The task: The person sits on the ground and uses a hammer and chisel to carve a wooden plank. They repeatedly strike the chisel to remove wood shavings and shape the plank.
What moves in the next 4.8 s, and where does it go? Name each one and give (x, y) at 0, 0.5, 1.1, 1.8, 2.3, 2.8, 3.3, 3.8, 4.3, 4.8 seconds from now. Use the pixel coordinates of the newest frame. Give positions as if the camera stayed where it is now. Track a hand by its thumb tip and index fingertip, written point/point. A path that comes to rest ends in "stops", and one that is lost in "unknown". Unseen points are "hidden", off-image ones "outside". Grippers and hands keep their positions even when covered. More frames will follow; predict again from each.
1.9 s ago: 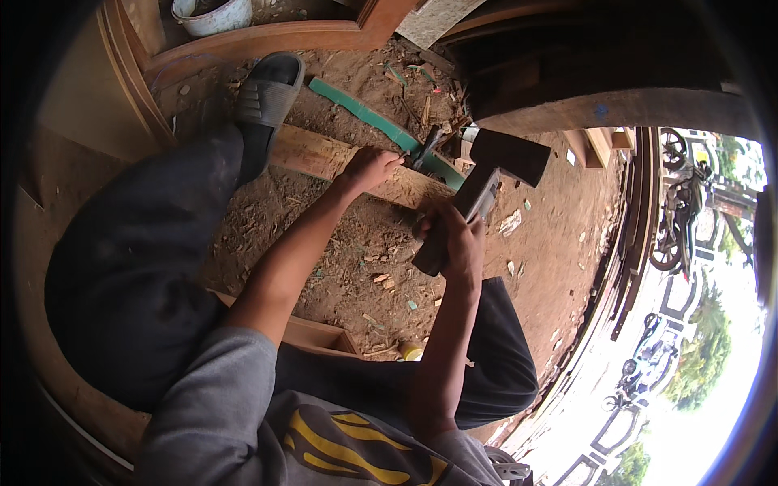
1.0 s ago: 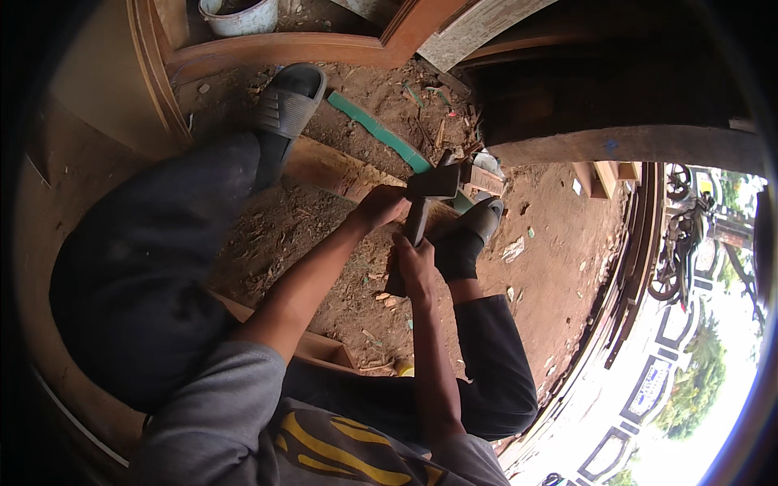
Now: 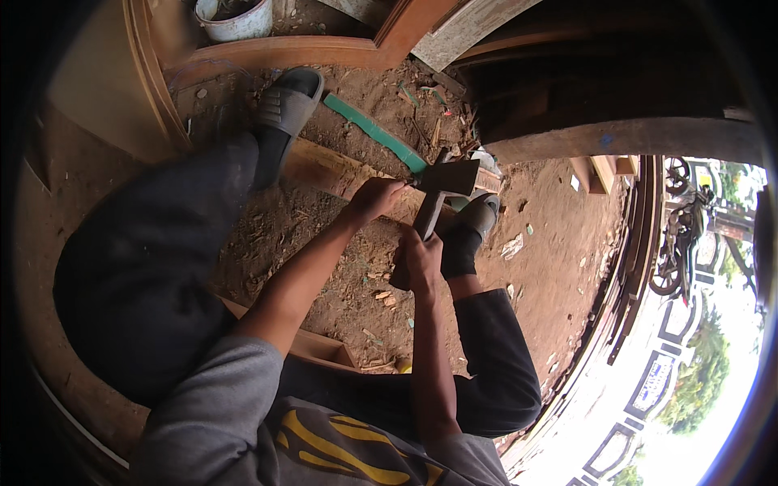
hatchet with wooden handle: (433, 204) (488, 205) (488, 211) (404, 224) (428, 218) (407, 223) (408, 284) (310, 290) (307, 278) (312, 275)
light wooden plank: (355, 180) (355, 180) (355, 180) (355, 180) (355, 180) (355, 180) (355, 180) (374, 188) (368, 194) (366, 205)
left hand: (406, 190)/(401, 188) (403, 173)/(401, 172) (399, 197)/(394, 197) (398, 218)/(398, 212) (395, 204)/(400, 198) (393, 214)/(396, 206) (382, 245)/(386, 231) (343, 199)/(360, 152) (340, 204)/(352, 164) (346, 215)/(358, 188)
right hand: (406, 227)/(407, 237) (453, 217)/(442, 227) (442, 226)/(436, 237) (388, 245)/(390, 258) (403, 242)/(404, 256) (388, 246)/(390, 261) (384, 297)/(378, 304) (291, 300)/(289, 305) (294, 286)/(288, 293) (294, 284)/(288, 291)

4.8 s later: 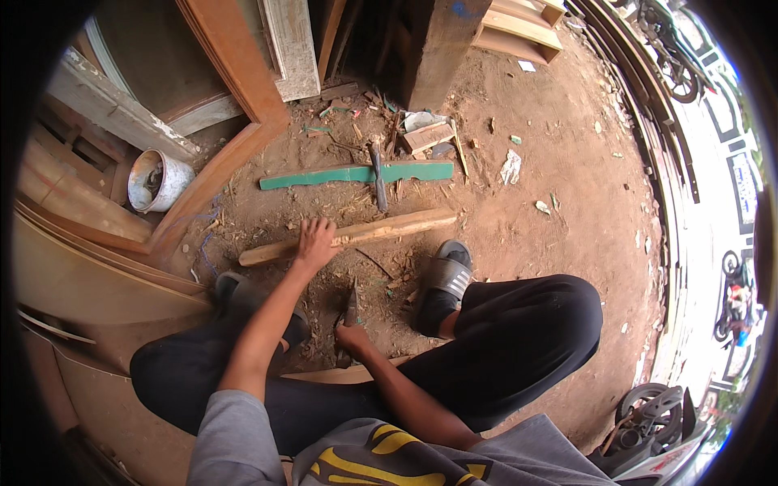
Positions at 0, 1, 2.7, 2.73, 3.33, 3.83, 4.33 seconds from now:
hatchet with wooden handle: (350, 316) (351, 316) (357, 300) (360, 300) (354, 301) (371, 310) (382, 269)
light wooden plank: (350, 236) (357, 250) (350, 250) stops
left hand: (341, 254)/(333, 228) (354, 275)/(349, 233) (244, 214)/(246, 198) (244, 216)/(246, 199) (283, 159)/(279, 159) (325, 314)/(330, 281) (272, 238)/(275, 208)
right hand: (338, 332)/(340, 339) (342, 332)/(343, 338) (352, 315)/(354, 320) (353, 313)/(356, 318) (344, 311)/(343, 318) (370, 292)/(362, 289) (374, 266)/(373, 273)

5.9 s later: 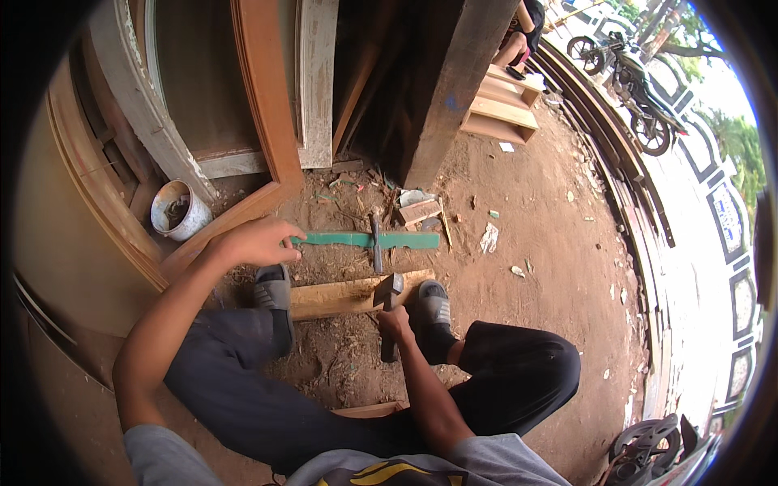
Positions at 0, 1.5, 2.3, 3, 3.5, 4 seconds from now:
hatchet with wooden handle: (389, 306) (390, 305) (394, 296) (389, 293) (415, 227) (386, 294)
left hand: (299, 261)/(301, 243) (311, 254)/(318, 240) (312, 255)/(320, 242) (311, 259)/(318, 247) (295, 260)/(285, 267) (302, 258)/(304, 250)
right hand: (380, 316)/(382, 323) (383, 314)/(386, 322) (385, 300)/(387, 306) (381, 288)/(384, 298) (407, 225)/(408, 232) (379, 291)/(379, 302)

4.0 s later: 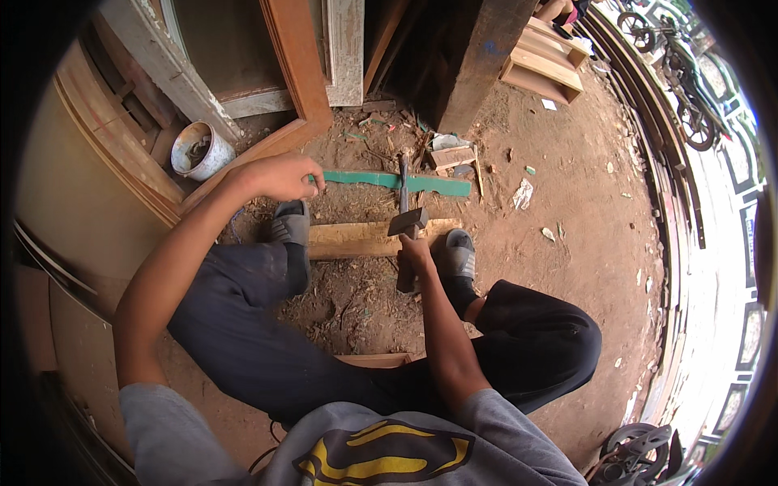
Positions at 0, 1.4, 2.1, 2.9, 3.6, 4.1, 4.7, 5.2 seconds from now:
hatchet with wooden handle: (410, 241) (414, 244) (430, 210) (397, 233) (406, 249) (389, 311) (388, 311) (384, 302)
chisel with wooden handle: (404, 181) (404, 181) (404, 181) (404, 181) (403, 188) (406, 191) (404, 177) (408, 200)
left hand: (317, 194)/(321, 186) (333, 183)/(333, 174) (346, 190)/(344, 181) (396, 157)/(388, 143) (403, 169)/(391, 171) (414, 176)/(402, 178) (425, 174)/(417, 182) (427, 194)/(419, 198)
right hand: (402, 236)/(402, 248) (407, 237)/(408, 248) (424, 211)/(431, 216) (394, 246)/(401, 248) (397, 251)/(406, 261) (382, 304)/(385, 314) (400, 294)/(391, 296) (383, 291)/(379, 298)

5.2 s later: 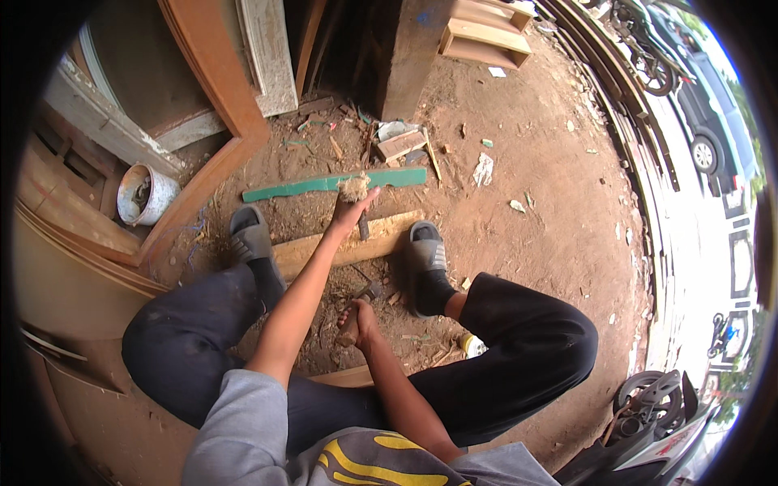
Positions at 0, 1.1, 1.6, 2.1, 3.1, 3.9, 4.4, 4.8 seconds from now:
hatchet with wooden handle: (357, 311) (355, 309) (354, 307) (356, 307) (342, 307) (420, 237) (402, 115) (389, 143)
left hand: (378, 191)/(371, 196) (386, 196)/(379, 203) (381, 197)/(375, 204) (381, 196)/(374, 202) (383, 194)/(379, 198) (386, 182)/(381, 182) stops
right hand: (354, 300)/(351, 308) (351, 300)/(348, 304) (346, 301)/(344, 304) (346, 300)/(344, 304) (345, 294)/(335, 300) (405, 258)/(413, 259) (388, 145)/(407, 152) (381, 159)/(395, 171)

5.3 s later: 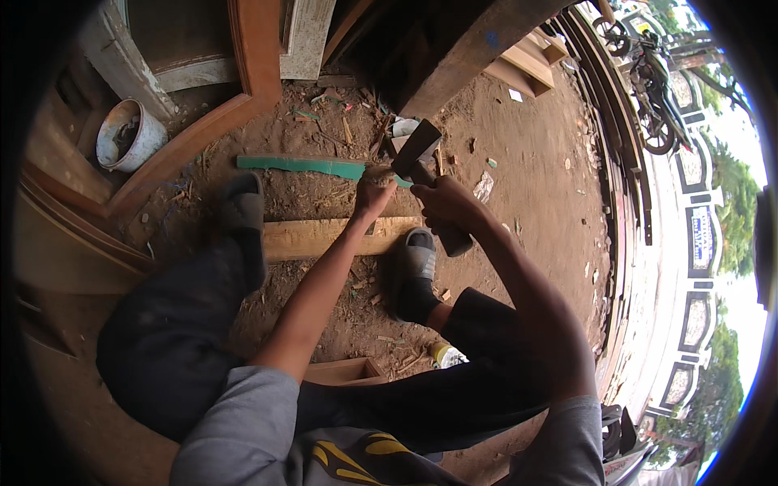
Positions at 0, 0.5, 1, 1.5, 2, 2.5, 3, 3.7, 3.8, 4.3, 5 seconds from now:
hatchet with wooden handle: (423, 173) (444, 89) (482, 81) (454, 98) (416, 164) (396, 162) (434, 84) (399, 166) (404, 164) (404, 170) (472, 274)
left hand: (392, 178)/(388, 177) (394, 182)/(391, 176) (388, 183)/(385, 184) (387, 180)/(384, 179) (389, 190)/(387, 189) (385, 182)/(384, 177) (389, 184)/(385, 183) (389, 185)/(385, 186) (388, 185)/(385, 186) (384, 184)/(380, 187) (379, 178)/(369, 183)
right hand: (413, 190)/(427, 203) (427, 110)/(439, 120) (458, 69)/(463, 87) (442, 105)/(448, 122) (413, 176)/(423, 190) (393, 160)/(404, 161) (415, 99)/(428, 103) (402, 165)/(413, 173) (400, 174)/(411, 185) (407, 161)/(419, 167) (461, 285)/(461, 291)

